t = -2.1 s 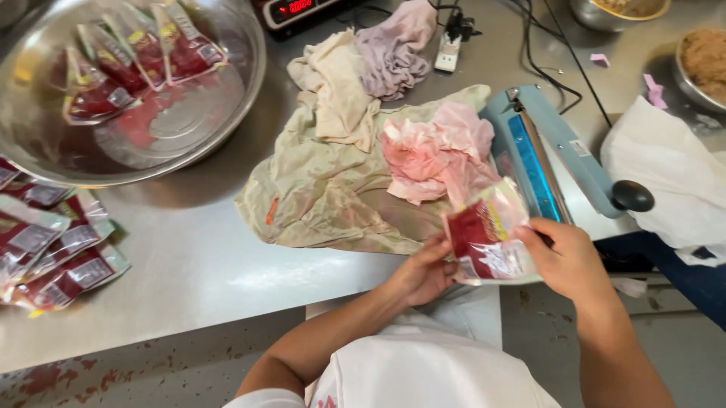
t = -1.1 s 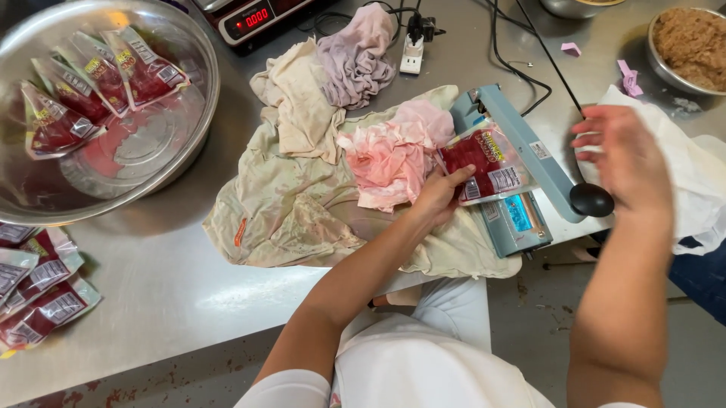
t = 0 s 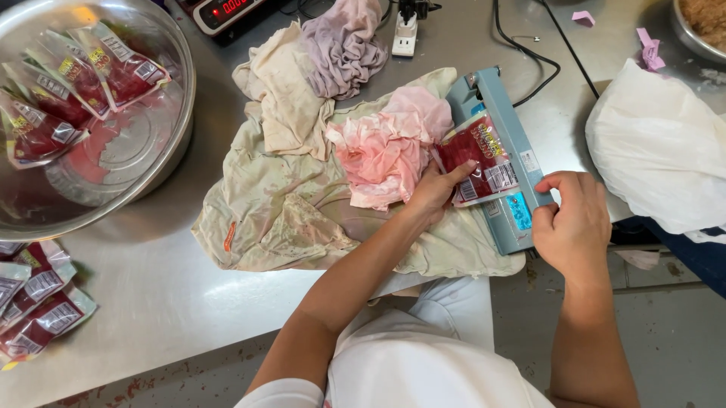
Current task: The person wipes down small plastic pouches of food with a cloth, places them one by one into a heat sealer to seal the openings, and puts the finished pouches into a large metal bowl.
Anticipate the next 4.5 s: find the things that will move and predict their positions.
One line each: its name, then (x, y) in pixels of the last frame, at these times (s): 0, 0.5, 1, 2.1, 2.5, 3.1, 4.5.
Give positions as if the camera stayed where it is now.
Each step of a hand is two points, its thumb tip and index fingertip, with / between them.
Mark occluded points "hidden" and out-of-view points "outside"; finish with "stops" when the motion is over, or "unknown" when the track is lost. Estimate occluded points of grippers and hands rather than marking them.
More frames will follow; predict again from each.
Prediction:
red chicken food pouch: (479, 162) (478, 163) (479, 163) (479, 165) (456, 203) (284, 223) (276, 211)
pink cloth: (387, 147) (387, 147) (387, 147) (387, 147) (387, 147) (392, 156) (381, 182)
blue heat sealer with lever arm: (508, 156) (508, 158) (509, 159) (509, 160) (494, 168) stops
left hand: (473, 162)/(461, 152) (468, 171)/(459, 156) (468, 171)/(459, 155) (466, 164)/(458, 151) (435, 203)/(434, 179) (258, 192)/(260, 184) (298, 205)/(301, 194)
right hand: (556, 211)/(544, 192) (556, 212)/(544, 194) (562, 206)/(560, 180) (559, 207)/(544, 196) (519, 202)/(535, 162) (344, 187)/(337, 186) (322, 168)/(312, 159)

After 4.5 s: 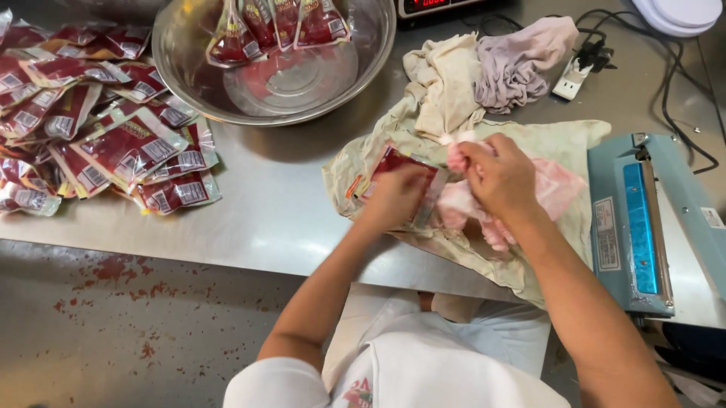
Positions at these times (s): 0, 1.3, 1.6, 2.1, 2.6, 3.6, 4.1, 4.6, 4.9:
red chicken food pouch: (404, 181) (397, 187) (383, 188) (391, 183) (399, 185) stops
pink cloth: (510, 195) (494, 185) (441, 170) (459, 192) (544, 200) (527, 214) (528, 210) (527, 212) (516, 211)
left hand: (426, 184)/(431, 176) (363, 194)/(357, 200) (358, 198)/(354, 204) (355, 196)/(353, 201) (425, 225)/(417, 210) (415, 212)/(411, 214) (427, 214)/(415, 209) (414, 212)/(411, 205) (414, 203)/(409, 204)
right hand: (465, 161)/(462, 149) (439, 190)/(434, 178) (383, 183)/(374, 176) (411, 240)/(390, 217) (461, 204)/(466, 181) (456, 222)/(441, 204) (460, 223)/(441, 206) (464, 226)/(445, 209) (445, 225)/(429, 212)

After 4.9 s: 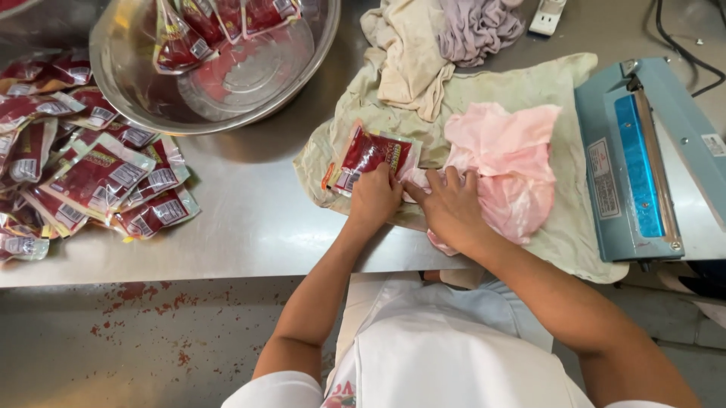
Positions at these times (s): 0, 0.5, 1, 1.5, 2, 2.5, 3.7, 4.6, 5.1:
red chicken food pouch: (374, 162) (373, 166) (372, 169) (374, 169) (373, 168) (188, 244) hidden hidden hidden
red chicken food pouch: (179, 45) (179, 45) (179, 45) (179, 45) (179, 45) (179, 45) (164, 7) (402, 179) (412, 174)
pink cloth: (499, 170) (500, 171) (510, 159) (489, 166) (507, 153) (513, 149) (508, 155) stops
left hand: (393, 181)/(390, 182) (392, 216)/(389, 211) (393, 214)/(392, 217) (393, 213)/(392, 216) (393, 211)/(390, 215) (121, 198)/(126, 202) outside (379, 186)/(373, 164) (366, 159)/(377, 161)
right hand: (425, 199)/(407, 188) (422, 201)/(407, 188) (428, 178)/(414, 165) (420, 199)/(399, 188) (433, 158)/(417, 144) (449, 165)/(425, 141) (444, 162)/(426, 141) (428, 167)/(429, 166) (456, 166)/(455, 170)

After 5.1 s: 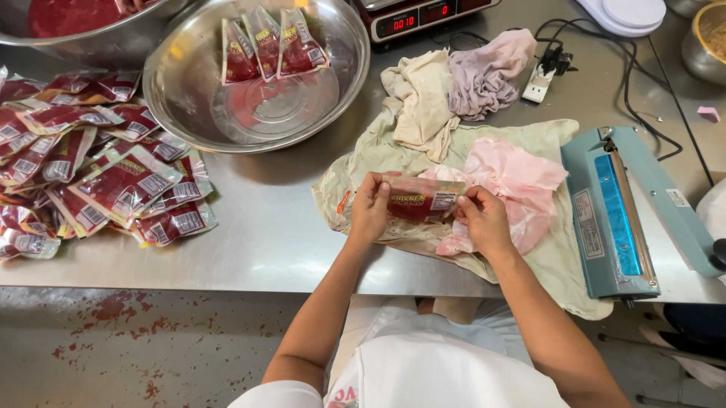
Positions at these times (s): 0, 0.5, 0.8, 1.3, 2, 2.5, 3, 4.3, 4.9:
red chicken food pouch: (422, 199) (423, 202) (418, 203) (418, 200) hidden hidden hidden hidden (404, 216)
pink cloth: (508, 190) (508, 190) (502, 186) (495, 184) (410, 219) (435, 230) (435, 237) (446, 238) (463, 244)
left hand: (385, 181)/(394, 184) (381, 187)/(387, 189) (382, 188)/(385, 189) (384, 185)/(387, 187) (385, 191)/(386, 182) (398, 187)/(396, 197) (394, 198)/(394, 204) (409, 203)/(397, 205) (400, 200)/(397, 204)
right hand: (461, 197)/(459, 201) (459, 204)/(457, 206) (453, 244)/(465, 217) (493, 179)/(502, 156) (379, 231)/(355, 156) (408, 204)/(418, 191) (413, 210)/(417, 196) (394, 228)/(383, 147) (426, 211)/(430, 203)

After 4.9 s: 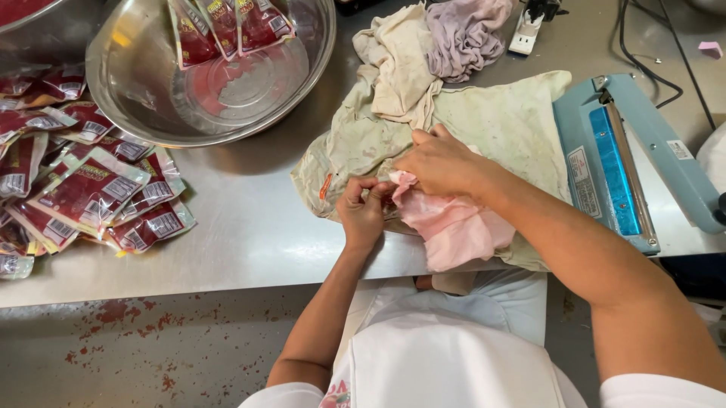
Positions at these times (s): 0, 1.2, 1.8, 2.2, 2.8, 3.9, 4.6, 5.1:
red chicken food pouch: (388, 197) (412, 178) (413, 191) (401, 185) (600, 229) (580, 164) stops
pink cloth: (454, 220) (520, 121) stops
blue heat sealer with lever arm: (630, 165) (630, 165) (630, 165) (630, 165) (630, 165) (622, 160) (617, 164) (614, 170)
left hand: (383, 181)/(380, 186) (380, 174)/(385, 171) (381, 187)/(380, 206) (381, 192)/(343, 161) (573, 226)/(561, 214) (566, 162)/(559, 153) (564, 171)/(556, 157) (568, 168)/(548, 152)
right hand: (412, 188)/(416, 179) (443, 153)/(439, 158) (443, 175)/(439, 157) (419, 180)/(427, 187) (660, 222)/(674, 255) (676, 220)/(675, 193) (667, 220)/(663, 198) (662, 215)/(659, 202)

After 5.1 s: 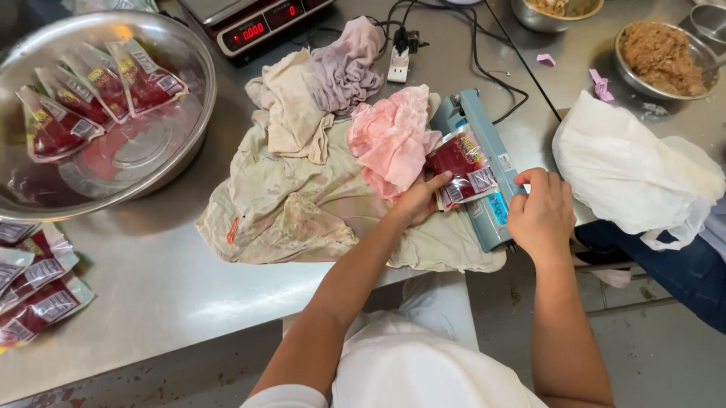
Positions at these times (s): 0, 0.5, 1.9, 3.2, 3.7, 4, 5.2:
red chicken food pouch: (462, 168) (468, 167) (467, 154) hidden hidden (303, 205) (306, 209)
pink cloth: (392, 139) (392, 139) (392, 139) (318, 187) (333, 194) (359, 186) (368, 184)
left hand: (454, 172)/(441, 161) (453, 173)/(444, 162) (471, 161)/(454, 144) (279, 239)/(276, 241) (275, 236)/(276, 239) stops
right hand: (527, 199)/(522, 188) (549, 168)/(541, 150) (538, 192)/(526, 174) (291, 238)/(285, 229) (318, 265)/(309, 246) (346, 226)/(351, 215) (345, 240)/(350, 221)

